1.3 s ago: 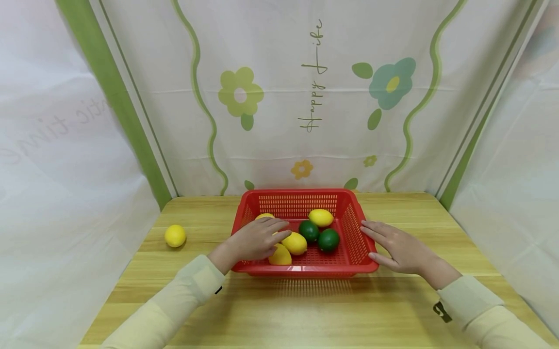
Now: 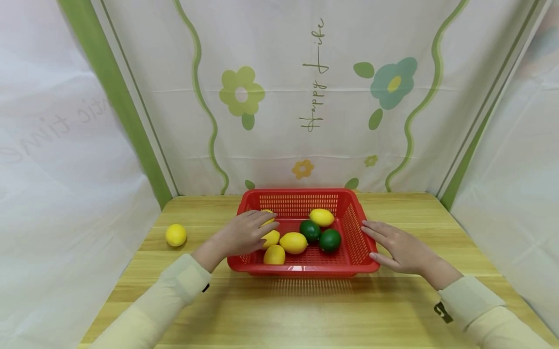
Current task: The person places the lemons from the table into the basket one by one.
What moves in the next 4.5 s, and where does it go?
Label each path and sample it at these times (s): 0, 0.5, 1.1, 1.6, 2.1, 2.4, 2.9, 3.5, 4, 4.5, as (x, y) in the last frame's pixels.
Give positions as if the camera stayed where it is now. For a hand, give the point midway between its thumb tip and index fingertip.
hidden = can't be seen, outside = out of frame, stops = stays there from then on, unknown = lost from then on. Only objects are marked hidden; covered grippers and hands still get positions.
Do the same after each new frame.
left hand: (272, 235) (258, 229) (223, 217) (201, 218) (189, 220) (186, 220) (183, 223) (181, 227) stops

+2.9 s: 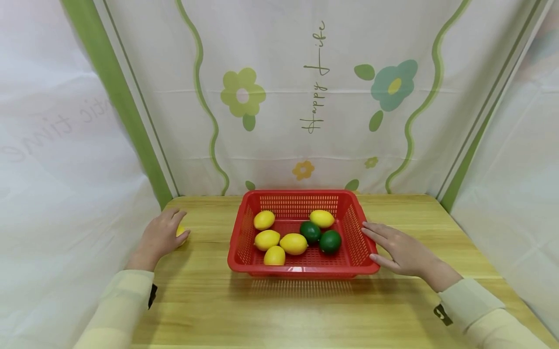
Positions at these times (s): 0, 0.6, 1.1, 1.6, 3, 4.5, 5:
yellow lemon: (177, 235) (176, 233) (177, 234) (178, 234) (178, 233) (182, 227) (186, 222)

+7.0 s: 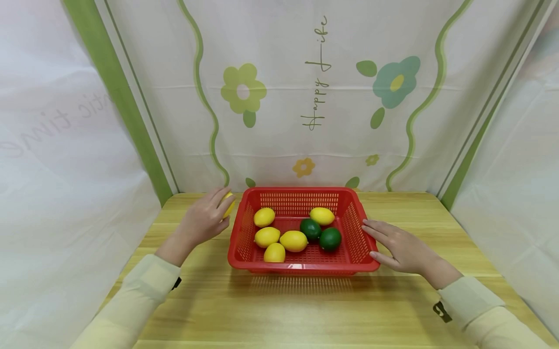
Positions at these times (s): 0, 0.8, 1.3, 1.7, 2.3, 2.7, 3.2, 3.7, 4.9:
yellow lemon: (226, 206) (254, 206) (266, 211) (271, 213) (276, 215) (278, 216) (279, 217) (280, 218) (294, 219)
left hand: (229, 206) (259, 208) (271, 214) (277, 217) (282, 219) (284, 221) (286, 222) stops

